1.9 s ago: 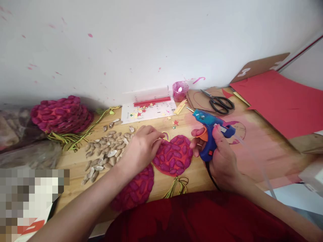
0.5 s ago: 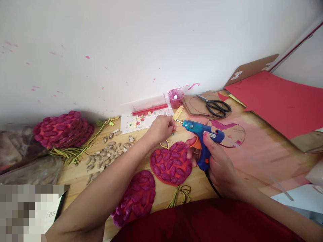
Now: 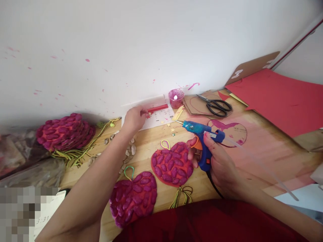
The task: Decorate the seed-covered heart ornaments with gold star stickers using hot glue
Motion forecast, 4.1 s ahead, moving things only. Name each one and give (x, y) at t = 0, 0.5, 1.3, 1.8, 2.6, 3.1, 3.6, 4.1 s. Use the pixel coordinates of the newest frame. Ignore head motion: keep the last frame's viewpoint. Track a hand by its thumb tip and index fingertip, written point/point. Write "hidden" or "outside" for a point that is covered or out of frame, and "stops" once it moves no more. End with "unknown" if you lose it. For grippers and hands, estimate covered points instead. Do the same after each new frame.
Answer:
blue hot glue gun: (203, 135) (203, 136) (204, 135) (204, 135) (190, 151) (180, 166) (179, 163) (177, 146)
gold star sticker: hidden hidden hidden (169, 123) (151, 153) (150, 157) (149, 158) (158, 166)
left hand: (144, 115)/(147, 114) (161, 122)/(161, 120) (167, 124)/(168, 124) (166, 124)/(167, 124) (154, 158)/(149, 151) (150, 160)/(150, 153) (149, 161)/(149, 151) (159, 169)/(156, 158)
right hand: (204, 132)/(195, 144) (204, 132)/(193, 143) (203, 131)/(196, 142) (203, 132)/(195, 142) (186, 152)/(185, 164) (174, 175)/(174, 179) (173, 172)/(178, 182) (166, 151)/(168, 156)

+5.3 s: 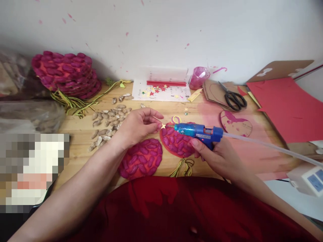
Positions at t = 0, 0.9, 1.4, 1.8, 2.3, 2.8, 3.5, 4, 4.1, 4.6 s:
blue hot glue gun: (200, 133) (193, 137) (193, 136) (191, 136) (193, 136) (207, 125) (205, 126) (204, 126) (205, 126) (215, 123)
left hand: (164, 128)/(162, 119) (163, 130)/(162, 123) (162, 128)/(162, 122) (162, 128)/(162, 122) (162, 128)/(161, 122) (164, 129)/(163, 122) (167, 126)/(168, 123) (168, 125)/(169, 122) (168, 124)/(168, 121) (158, 130)/(172, 128)
right hand: (191, 139)/(191, 145) (186, 143)/(181, 144) (185, 141)/(186, 148) (185, 141)/(183, 145) (186, 140)/(187, 149) (203, 125)/(197, 136) (201, 125)/(197, 139) (200, 126)/(199, 139) (202, 125)/(197, 138) (211, 123)/(204, 133)

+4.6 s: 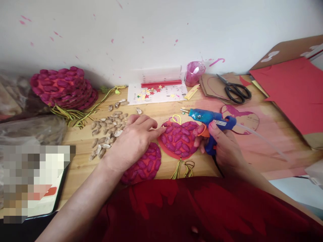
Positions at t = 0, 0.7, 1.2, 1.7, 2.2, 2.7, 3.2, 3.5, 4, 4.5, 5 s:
blue hot glue gun: (212, 122) (210, 122) (209, 121) (206, 128) (203, 136) (203, 138) (203, 139) (203, 140) (207, 142) (211, 147) (222, 133)
gold star sticker: hidden hidden hidden hidden hidden hidden hidden (163, 132) (164, 135) (166, 138) (168, 140)
left hand: (154, 134)/(169, 131) (157, 135)/(164, 133) (156, 127)/(158, 126) (158, 129)/(157, 131) (159, 129)/(157, 131) (160, 132)/(160, 134) (160, 134)/(160, 136) (160, 135)/(160, 137) (161, 136)/(160, 138) (162, 140)/(163, 142) (164, 143)/(165, 144)
right hand: (208, 122)/(201, 134) (205, 122)/(199, 133) (205, 121)/(199, 135) (197, 133)/(198, 143) (194, 141)/(192, 146) (195, 144)/(196, 143) (195, 145)/(195, 143) (195, 146)/(197, 146) (199, 147)/(205, 154) (202, 153)/(216, 164) (217, 132)/(209, 144)

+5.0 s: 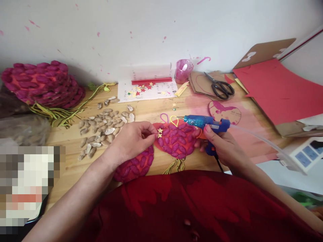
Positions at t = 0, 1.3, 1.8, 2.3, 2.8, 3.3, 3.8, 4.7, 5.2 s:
blue hot glue gun: (208, 125) (203, 121) (203, 120) (203, 121) (202, 119) (199, 119) (198, 119) (198, 120) (214, 120)
gold star sticker: (160, 135) (169, 129) (168, 129) stops
left hand: (156, 138)/(157, 139) (164, 129)/(165, 130) (163, 128)/(164, 130) (161, 128)/(166, 128) (159, 140)/(168, 130) (159, 140)/(168, 131) (156, 138)/(165, 128) (147, 137)/(155, 119) (157, 116)/(155, 121)
right hand: (203, 124)/(197, 136) (199, 118)/(192, 132) (198, 119)/(191, 131) (197, 119)/(191, 132) (195, 118)/(190, 131) (193, 118)/(187, 128) (192, 118)/(188, 130) (190, 119)/(183, 128) (209, 120)/(198, 126)

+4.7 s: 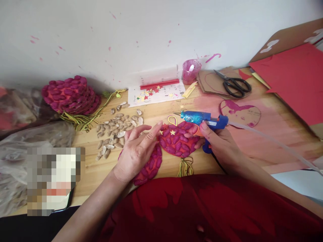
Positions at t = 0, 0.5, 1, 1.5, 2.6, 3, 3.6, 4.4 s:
blue hot glue gun: (206, 122) (225, 122) (223, 122) (223, 122) (210, 120) (212, 126) (206, 134) (205, 148)
gold star sticker: (182, 107) (182, 107) (182, 106) (181, 107) (188, 132) (190, 140) (185, 149) (164, 143)
left hand: (155, 141)/(161, 123) (164, 120)/(162, 125) (179, 106)/(181, 104) (177, 107)/(180, 108) (191, 135)/(184, 122) (186, 143)/(180, 131) (185, 149)/(180, 138) (163, 145)/(159, 137)
right hand: (198, 122)/(192, 131) (220, 122)/(208, 129) (218, 121)/(209, 132) (218, 120)/(209, 133) (191, 133)/(191, 127) (190, 137)/(192, 136) (188, 147)/(192, 148) (196, 154)/(199, 157)

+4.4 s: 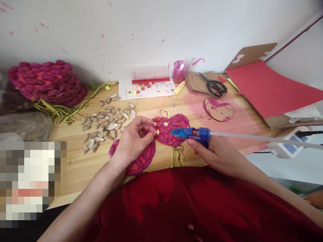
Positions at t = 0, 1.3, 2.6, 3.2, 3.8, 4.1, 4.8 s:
blue hot glue gun: (194, 134) (193, 136) (197, 127) (197, 118) stops
gold star sticker: (158, 132) (159, 133) (159, 133) (170, 131) (170, 131) stops
left hand: (157, 133)/(153, 126) (159, 135)/(155, 128) (159, 134)/(155, 129) (164, 132)/(167, 127) (164, 133)/(167, 129) (161, 132)/(166, 127) (159, 143)/(173, 134)
right hand: (187, 139)/(189, 144) (186, 141)/(194, 150) (190, 132)/(196, 145) (194, 114)/(190, 128) (194, 116)/(189, 126) (194, 116)/(190, 128) (193, 116)/(191, 129)

